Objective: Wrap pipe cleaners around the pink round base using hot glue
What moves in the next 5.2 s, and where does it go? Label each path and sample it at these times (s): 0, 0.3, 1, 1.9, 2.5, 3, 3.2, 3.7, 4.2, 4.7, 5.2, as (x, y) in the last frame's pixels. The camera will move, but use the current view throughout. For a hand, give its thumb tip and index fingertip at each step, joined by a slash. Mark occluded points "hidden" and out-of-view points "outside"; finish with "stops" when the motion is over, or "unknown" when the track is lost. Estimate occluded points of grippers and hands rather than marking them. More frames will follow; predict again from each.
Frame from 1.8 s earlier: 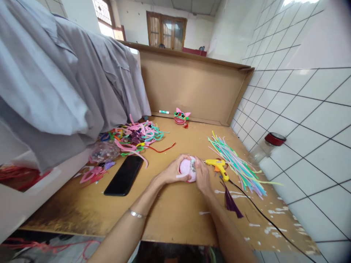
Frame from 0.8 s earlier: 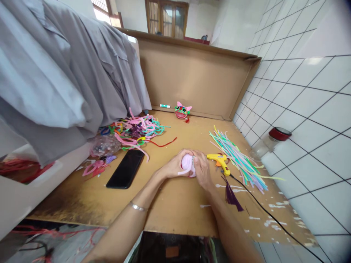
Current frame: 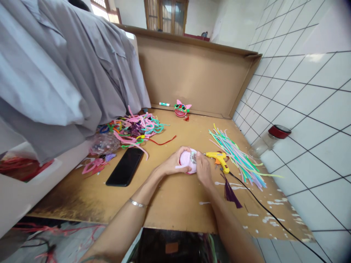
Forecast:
left hand: (189, 170)/(190, 153) (189, 171)/(191, 154) (189, 171)/(190, 154) (190, 171)/(190, 153) (188, 165)/(185, 150) (191, 166)/(187, 150) (192, 167)/(188, 151) (192, 172)/(191, 153) (192, 170)/(193, 152) (196, 176)/(195, 152) (195, 171)/(195, 152)
right hand: (198, 153)/(192, 155) (194, 155)/(188, 150) (200, 153)/(192, 152) (205, 152)/(196, 152) (205, 152)/(196, 154) (207, 153)/(198, 154) (205, 152)/(197, 151) (199, 153)/(190, 152) (203, 152)/(195, 150) (201, 153)/(194, 149) (201, 153)/(195, 147)

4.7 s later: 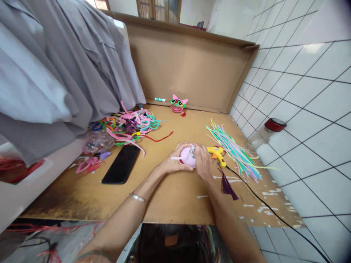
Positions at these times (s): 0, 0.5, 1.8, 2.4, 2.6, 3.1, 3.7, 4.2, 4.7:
pink round base wrapped in pipe cleaner: (188, 157) (188, 156) (185, 154) (184, 152) (184, 152) (185, 152) stops
yellow hot glue gun: (217, 153) (217, 153) (217, 153) (215, 152) (215, 148) (212, 139) (205, 142) stops
left hand: (193, 171)/(192, 147) (192, 166)/(192, 147) (188, 162)/(188, 145) (183, 157)/(182, 142) (184, 158)/(183, 142) (185, 160)/(185, 143) (185, 161)/(186, 143) stops
right hand: (198, 148)/(191, 145) (198, 148)/(191, 143) (186, 159)/(183, 149) (210, 154)/(220, 153) (213, 151)/(218, 151) (212, 145)/(217, 140) (205, 146)/(211, 142) stops

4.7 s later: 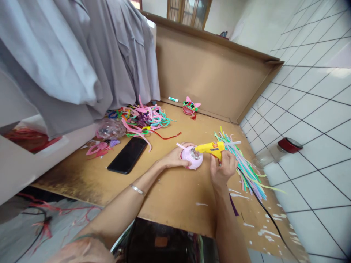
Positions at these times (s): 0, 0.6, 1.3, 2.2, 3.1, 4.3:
yellow hot glue gun: (212, 149) (212, 148) (213, 149) (214, 149) (212, 148) (223, 160)
right hand: (213, 154)/(219, 150) (214, 155)/(219, 150) (213, 156)/(218, 150) (215, 155)/(220, 150) (214, 155)/(219, 150) (189, 151)/(186, 151)

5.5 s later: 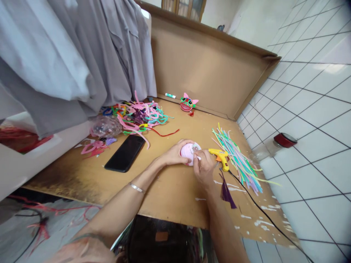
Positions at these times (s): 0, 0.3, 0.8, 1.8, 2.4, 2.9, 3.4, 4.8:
left hand: (188, 162)/(194, 145) (188, 162)/(194, 145) (188, 145)/(191, 145) (187, 146)/(190, 144) (188, 146)/(191, 147) (185, 152)/(193, 146) (192, 164)/(194, 145) (195, 166)/(197, 144)

